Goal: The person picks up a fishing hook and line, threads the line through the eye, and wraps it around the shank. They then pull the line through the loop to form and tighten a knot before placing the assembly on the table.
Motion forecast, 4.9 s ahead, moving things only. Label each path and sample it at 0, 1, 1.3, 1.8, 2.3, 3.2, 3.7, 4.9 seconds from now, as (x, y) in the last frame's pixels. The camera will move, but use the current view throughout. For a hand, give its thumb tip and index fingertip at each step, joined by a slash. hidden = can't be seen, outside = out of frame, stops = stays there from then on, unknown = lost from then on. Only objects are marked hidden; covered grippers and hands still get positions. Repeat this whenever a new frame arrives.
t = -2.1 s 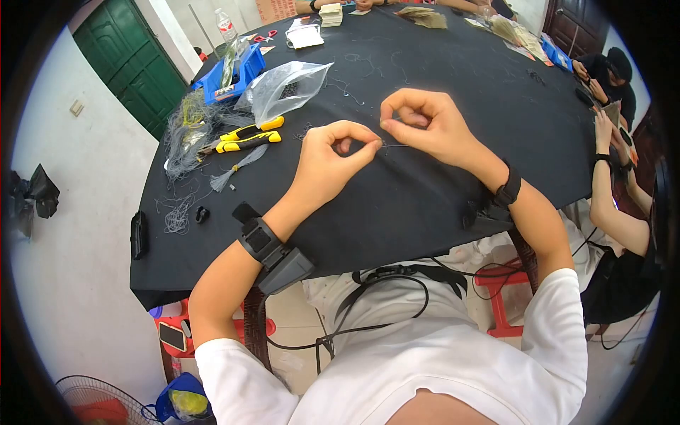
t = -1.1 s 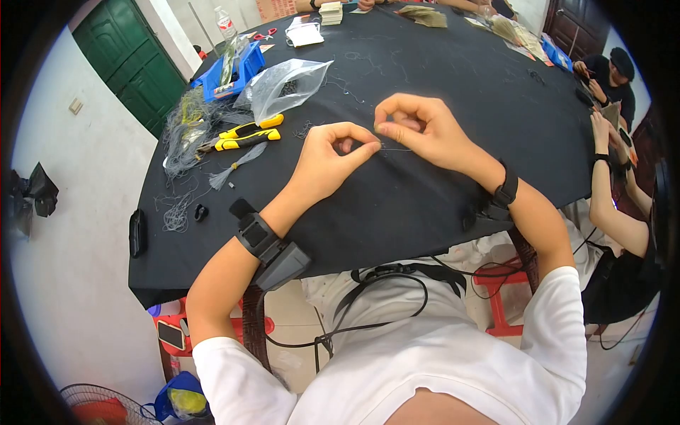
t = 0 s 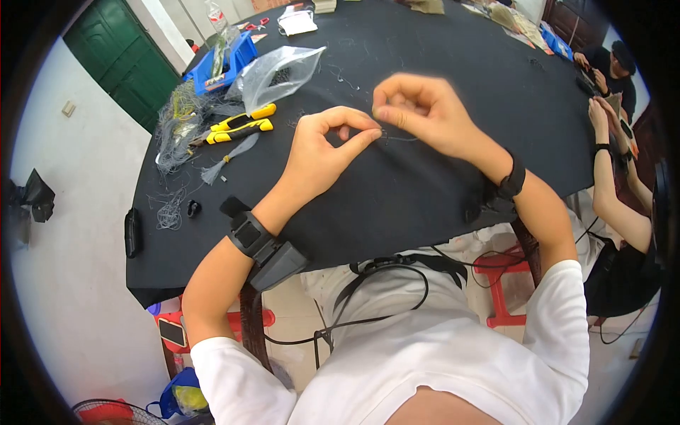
fishing hook with gray line: (384, 134) (390, 130) (388, 126) (389, 128) (388, 126) (381, 132) (361, 111) (365, 120)
left hand: (375, 135)/(372, 130) (377, 137)/(378, 127) (366, 133)/(368, 122) (368, 135)/(370, 123) (366, 133)/(368, 120) (369, 135)/(368, 127) (349, 113)/(348, 105) (359, 121)/(357, 116)
right hand: (381, 114)/(379, 112) (380, 111)/(379, 108) (379, 123)/(377, 121) (379, 126)/(376, 123) (378, 130)/(374, 127) (380, 114)/(375, 111) (367, 130)/(368, 131) (372, 126)/(371, 120)

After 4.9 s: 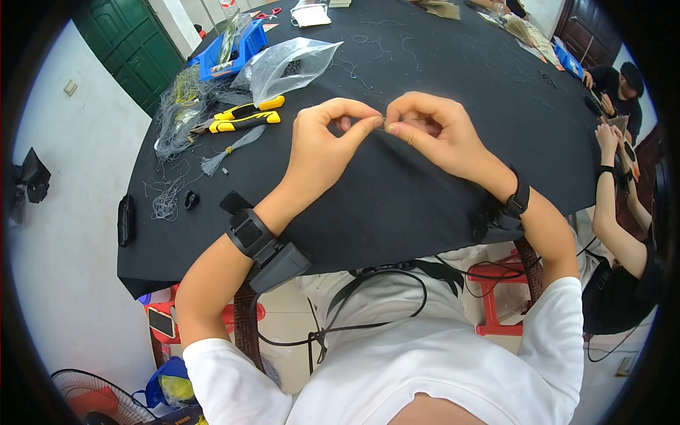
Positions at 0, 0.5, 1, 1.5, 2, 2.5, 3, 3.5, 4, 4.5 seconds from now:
fishing hook with gray line: (384, 123) (402, 135) (396, 126) (418, 145) (420, 149) (417, 141) (415, 133) (418, 135) (422, 137) (405, 120)
left hand: (376, 123)/(375, 118) (391, 139)/(391, 134) (384, 127)/(387, 120) (386, 148)/(394, 137) (389, 152)/(394, 139) (390, 148)/(394, 134) (399, 144)/(400, 131) (387, 135)/(389, 118) (402, 153)/(403, 140) (385, 130)/(386, 115)
right hand: (393, 130)/(391, 124) (398, 113)/(396, 110) (389, 128)/(383, 128) (395, 138)/(387, 136) (396, 139)/(386, 136) (412, 119)/(403, 116) (419, 102)/(416, 93) (401, 143)/(396, 119) (403, 99)/(400, 86) (401, 112)/(403, 110)

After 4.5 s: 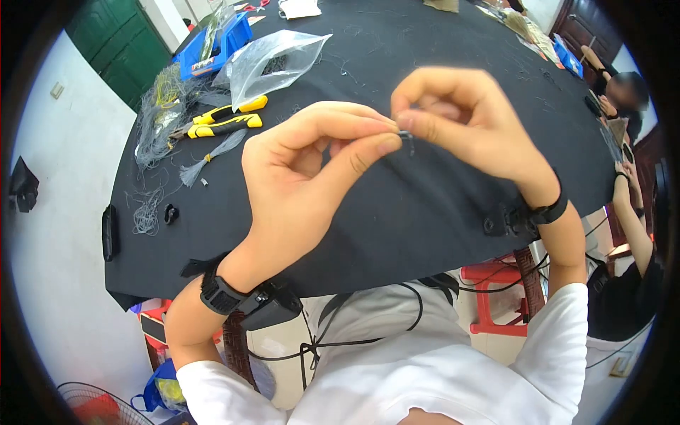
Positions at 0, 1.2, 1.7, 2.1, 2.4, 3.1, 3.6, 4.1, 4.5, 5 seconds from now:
fishing hook with gray line: (406, 135) (374, 124) (377, 133) (378, 146) (341, 122) (339, 82) (387, 128) (392, 132) (393, 134) (399, 140)
left hand: (382, 149)/(383, 131) (366, 131)/(366, 116) (367, 137)/(365, 126) (363, 135)/(355, 126) (285, 85)/(273, 79) (322, 83)/(319, 72) (369, 134)/(369, 122) (371, 140)/(375, 128) (374, 140)/(378, 128) (384, 142)/(388, 129)
right hand: (402, 124)/(403, 121) (392, 132)/(373, 130) (387, 141)/(373, 140) (385, 152)/(384, 159) (382, 162)/(388, 167) (403, 108)/(393, 110) (403, 135)/(380, 127) (402, 145)/(398, 126) (403, 145)/(399, 129) (412, 138)/(404, 132)

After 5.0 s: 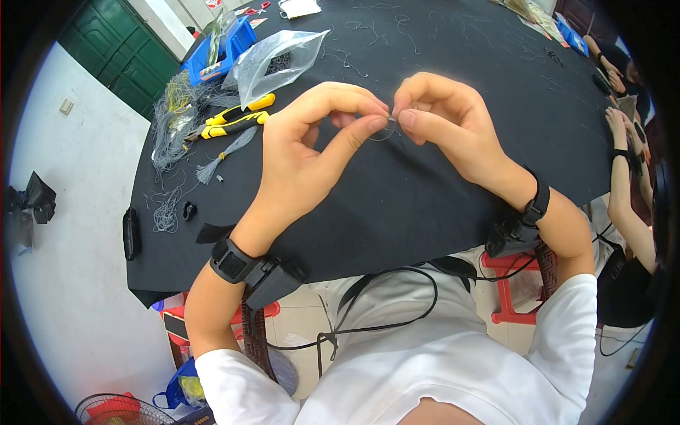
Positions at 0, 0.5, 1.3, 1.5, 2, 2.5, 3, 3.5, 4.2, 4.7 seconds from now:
right hand: (402, 118)/(396, 113) (401, 123)/(397, 114) (401, 120)/(396, 110) (405, 121)/(397, 110) (397, 133)/(403, 120) (393, 132)/(401, 120) (397, 126)/(400, 114) stops

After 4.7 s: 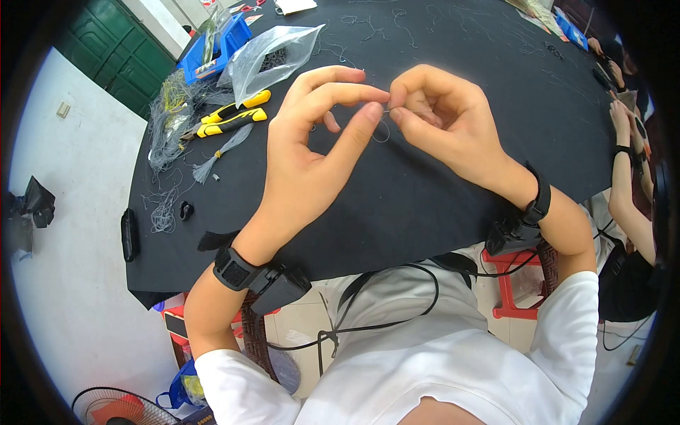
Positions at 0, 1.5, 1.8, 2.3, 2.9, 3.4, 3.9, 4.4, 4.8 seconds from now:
fishing hook with gray line: (386, 114) (376, 114) (373, 112) (374, 117) (379, 113) (381, 125) (374, 102) (352, 98) (375, 113)
left hand: (376, 115)/(378, 96) (361, 109)/(357, 98) (357, 109)/(354, 98) (363, 115)/(358, 104) (367, 113)/(363, 103) (364, 131)/(365, 119) (342, 122)/(341, 111) (339, 114)/(335, 104) (360, 124)/(358, 111)
right hand: (396, 119)/(393, 109) (394, 106)/(376, 88) (391, 100)/(377, 85) (389, 118)/(391, 117) (394, 109)/(398, 121) (391, 119)/(399, 133) (416, 76)/(427, 95) (436, 48)/(433, 35) (392, 122)/(386, 107)

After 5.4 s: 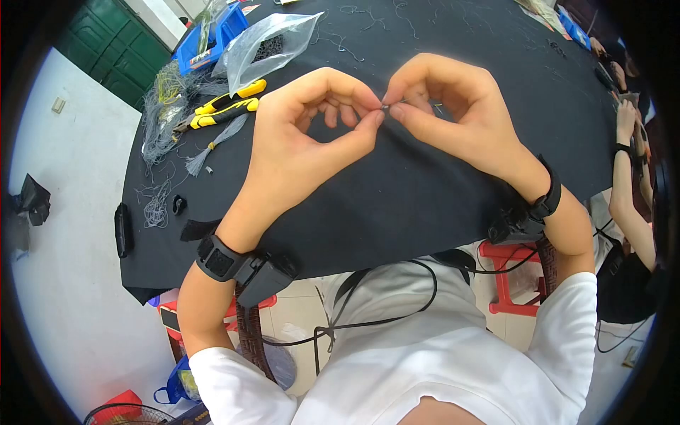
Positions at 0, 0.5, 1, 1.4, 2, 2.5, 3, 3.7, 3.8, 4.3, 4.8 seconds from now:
fishing hook with gray line: (386, 107) (388, 105) (388, 103) (388, 96) (389, 102) (388, 101) (388, 93) (382, 92) (383, 91) (382, 100) (385, 101)
left hand: (376, 124)/(373, 106) (376, 118)/(380, 93) (377, 110)/(379, 87) (380, 115)/(381, 104) (366, 125)/(369, 118) (361, 107)/(360, 99) (373, 115)/(378, 98) (361, 101)/(361, 85) (366, 104)/(366, 87) (365, 113)/(370, 94) (365, 117)/(370, 96)
right hand: (400, 112)/(393, 104) (399, 114)/(395, 109) (402, 104)/(397, 100) (402, 96)/(397, 91) (403, 100)/(395, 97) (403, 96)/(398, 94) (401, 92)/(394, 88) (396, 96)/(392, 90) (397, 99)/(393, 95) (394, 109)/(391, 102) (400, 111)/(395, 99)

